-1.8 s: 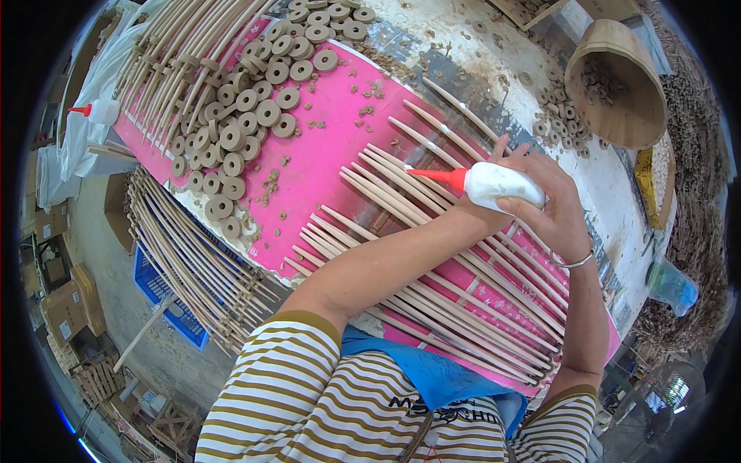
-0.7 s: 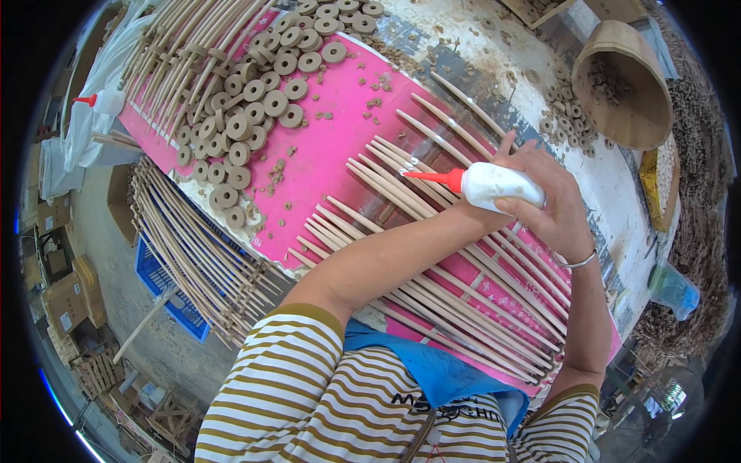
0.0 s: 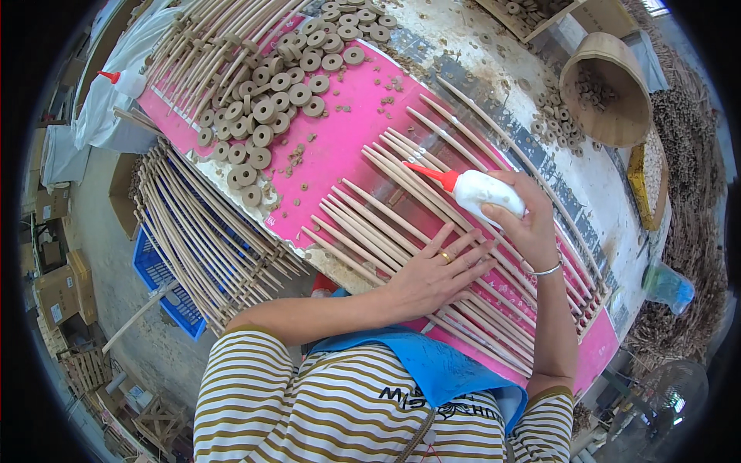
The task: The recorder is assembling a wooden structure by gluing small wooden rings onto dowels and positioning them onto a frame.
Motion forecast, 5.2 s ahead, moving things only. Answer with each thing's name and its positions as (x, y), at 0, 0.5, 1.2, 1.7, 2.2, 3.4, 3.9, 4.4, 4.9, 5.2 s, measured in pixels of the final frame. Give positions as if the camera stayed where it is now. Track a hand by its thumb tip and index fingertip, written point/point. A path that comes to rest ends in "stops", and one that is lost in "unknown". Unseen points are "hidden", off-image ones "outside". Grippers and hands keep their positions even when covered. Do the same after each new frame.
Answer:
white glue bottle with red nozzle: (482, 193) (478, 196) (481, 202) (468, 205) (477, 205) (453, 231) (448, 235) (449, 238) (442, 241) (444, 251)
left hand: (467, 297)/(493, 262) (464, 292)/(483, 260) (466, 294)/(484, 260) (466, 293)/(481, 260) (467, 292)/(485, 259) (419, 301)/(442, 280) stops
right hand: (486, 209)/(494, 179) (483, 210)/(490, 181) (483, 219)/(492, 186) (474, 223)/(483, 188) (482, 223)/(492, 189) (454, 246)/(465, 214) (451, 251)/(460, 218) (452, 254)/(459, 223) (445, 258)/(453, 225) (446, 269)/(457, 235)

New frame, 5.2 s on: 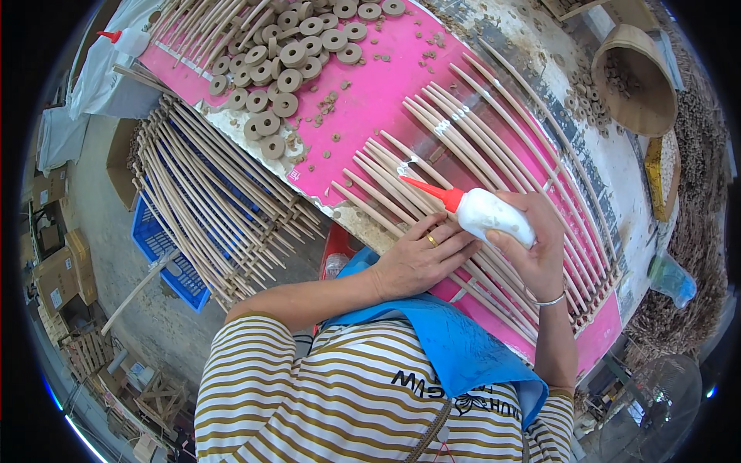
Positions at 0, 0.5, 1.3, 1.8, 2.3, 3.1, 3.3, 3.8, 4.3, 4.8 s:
white glue bottle with red nozzle: (487, 215) (473, 221) (470, 229) (469, 233) (469, 237) (459, 236) (456, 231) (483, 224) (483, 222) (505, 233)
left hand: (452, 262)/(476, 244) (453, 276)/(472, 262) (454, 277)/(471, 263) (452, 282)/(469, 271) (449, 282)/(473, 270) (449, 281)/(468, 270) (449, 281)/(468, 271) (449, 280)/(469, 268) (447, 280)/(468, 269) (441, 276)/(465, 263)
right hand: (488, 234)/(500, 199) (474, 242)/(490, 208) (471, 247)/(487, 216) (472, 251)/(485, 218) (473, 255)/(485, 221) (465, 254)/(474, 217) (462, 251)/(470, 214) (484, 245)/(494, 210) (483, 240)/(495, 208) (500, 245)/(511, 211)

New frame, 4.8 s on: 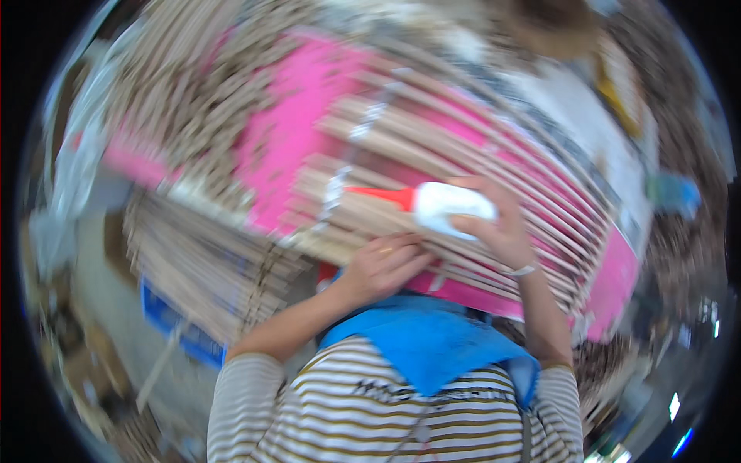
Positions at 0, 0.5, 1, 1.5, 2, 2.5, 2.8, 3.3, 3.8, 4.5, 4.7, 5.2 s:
white glue bottle with red nozzle: (446, 207) (621, 246) (607, 263) (611, 270) stops
long wooden dowel: (515, 113) (515, 113) (515, 113) (511, 115) (500, 115) (499, 102) (500, 101) (499, 104) (497, 104) (497, 98) stops
small wooden ring: hidden hidden hidden hidden hidden (322, 23) (355, 11) (402, 12) outside (353, 26) (356, 27) (382, 35)
left hand: (411, 271)/(428, 251) (387, 260)/(407, 251) (400, 251)/(420, 241) (335, 109)/(344, 87) (278, 61)/(277, 43) (322, 24)/(326, 22) (363, 17)/(367, 12) (407, 44)/(406, 35) (398, 10)/(399, 2) (354, 9)/(361, 18) (359, 9)/(365, 17) (395, 22)/(342, 10)
right hand: (449, 221)/(449, 185) (608, 241)/(616, 232) (599, 259)/(612, 264) (554, 157)/(555, 143) (522, 134)/(524, 131) (527, 131)/(532, 126) (528, 131)/(533, 127) (528, 132)/(532, 128) (527, 132)/(531, 128) (528, 129)/(532, 125) (528, 129)/(532, 125) (533, 126)/(535, 121)

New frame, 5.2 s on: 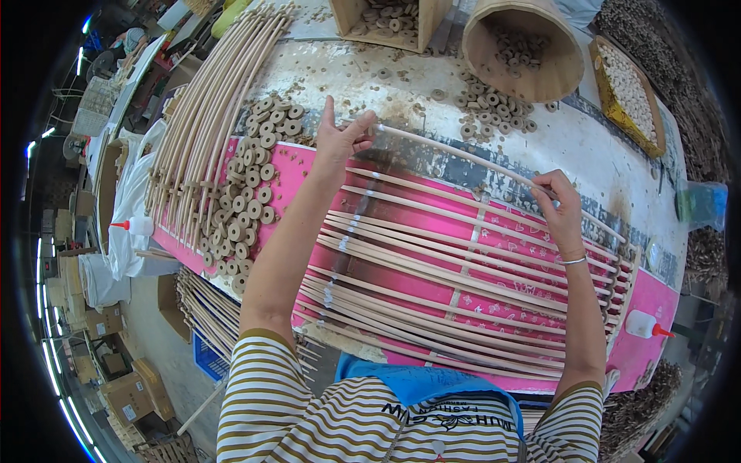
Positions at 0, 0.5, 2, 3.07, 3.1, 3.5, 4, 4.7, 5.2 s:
long wooden dowel: (496, 168) (504, 173) (500, 180) (499, 177) (498, 176) (502, 173) (509, 135) stops
long wooden dowel: (492, 208) (492, 208) (492, 208) (492, 208) (492, 208) (492, 208) (493, 209) (486, 184) (490, 184)
small wooden ring: (369, 125) (391, 122) (386, 142) (391, 142) (391, 142) (395, 138) (410, 102) stops
small wooden ring: hidden hidden hidden hidden hidden hidden (285, 124) (334, 135) (361, 138)
left hand: (372, 114)/(331, 103) (351, 110)/(326, 78) (371, 151)/(380, 131) (383, 153)/(389, 131) (383, 153)/(390, 131) (389, 150)/(394, 129) (292, 131)/(290, 113) (325, 131)/(333, 125) (358, 137)/(331, 117)
right hand: (535, 190)/(537, 184) (526, 182)/(526, 179) (513, 188)/(520, 185) (526, 191)/(532, 185) (526, 190)/(532, 185) (530, 186)/(534, 183) (527, 221)/(532, 217) (534, 210)/(535, 205) (530, 207)/(531, 201)

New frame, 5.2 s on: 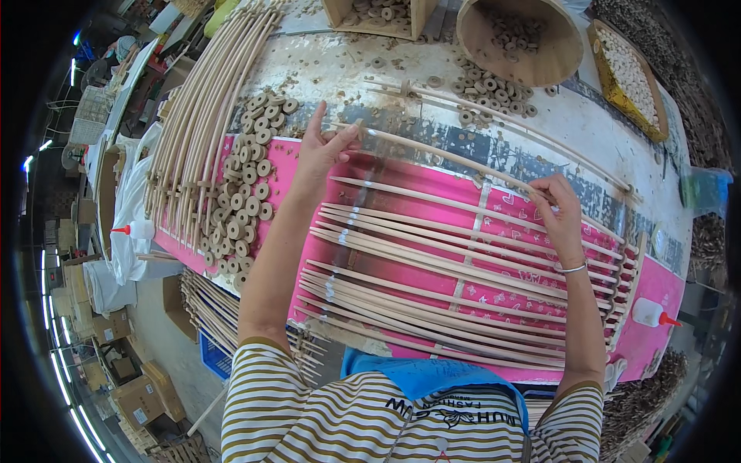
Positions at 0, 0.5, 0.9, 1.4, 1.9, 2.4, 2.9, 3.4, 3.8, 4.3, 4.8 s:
long wooden dowel: (492, 172) (486, 172) (500, 174) (501, 175) (495, 178) (500, 176) (503, 170) (503, 131) stops
long wooden dowel: (489, 212) (489, 212) (489, 212) (489, 212) (489, 212) (489, 212) (489, 212) (491, 206) (489, 199) (485, 183) (485, 180)
small wooden ring: (358, 130) (353, 134) (370, 136) (379, 137) (376, 145) (387, 144) (387, 139) (400, 105) stops
small wooden ring: hidden hidden hidden hidden hidden hidden hidden hidden (288, 97) (329, 141) (353, 146)
left hand: (355, 128)/(327, 110) (359, 132)/(326, 101) (368, 136)/(353, 106) (363, 152)/(374, 119) (367, 158)/(377, 130) (380, 159)/(387, 131) (382, 154)/(388, 128) (284, 122)/(280, 106) (293, 109)/(292, 93) (319, 141)/(330, 136) (347, 143)/(356, 146)
right hand: (533, 195)/(535, 188) (522, 188)/(524, 182) (522, 185)/(526, 183) (522, 184)/(524, 182) (519, 187)/(522, 183) (530, 190)/(536, 185) (533, 184)/(537, 181) (522, 219)/(525, 211) (524, 215)/(528, 208) (530, 206)/(532, 198) (524, 201)/(527, 194)

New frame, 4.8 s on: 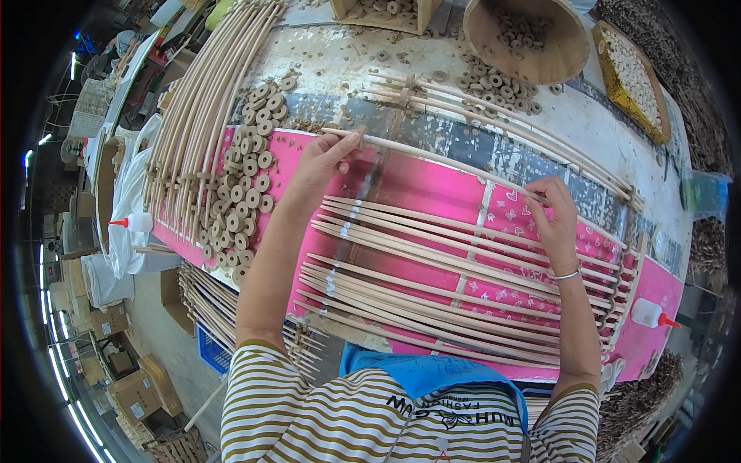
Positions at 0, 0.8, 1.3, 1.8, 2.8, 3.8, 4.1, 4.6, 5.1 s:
long wooden dowel: (490, 176) (502, 181) (498, 180) (501, 177) (505, 148) stops
long wooden dowel: (485, 230) (485, 230) (485, 230) (485, 230) (490, 231) (492, 199) (493, 198) (501, 193) (503, 187)
small wooden ring: (358, 139) (369, 135) (380, 141) (387, 138) (399, 112) stops
small wooden ring: hidden hidden hidden hidden (272, 100) (326, 147) (335, 145) (358, 150) (363, 146)
left hand: (352, 135)/(360, 138) (351, 136)/(358, 136) (374, 155)/(381, 126) (382, 153)/(388, 127) (277, 106)/(273, 89) (318, 145)/(328, 138) (332, 146)/(333, 131) (355, 147)/(319, 116) (363, 148)/(337, 110)
right hand: (529, 198)/(532, 191) (524, 192)/(529, 189) (528, 195)/(532, 191) (528, 192)/(536, 189) (529, 230)/(532, 223) (531, 219)/(532, 216) (531, 218)/(532, 215) (523, 206)/(527, 202) (519, 199)/(525, 196)

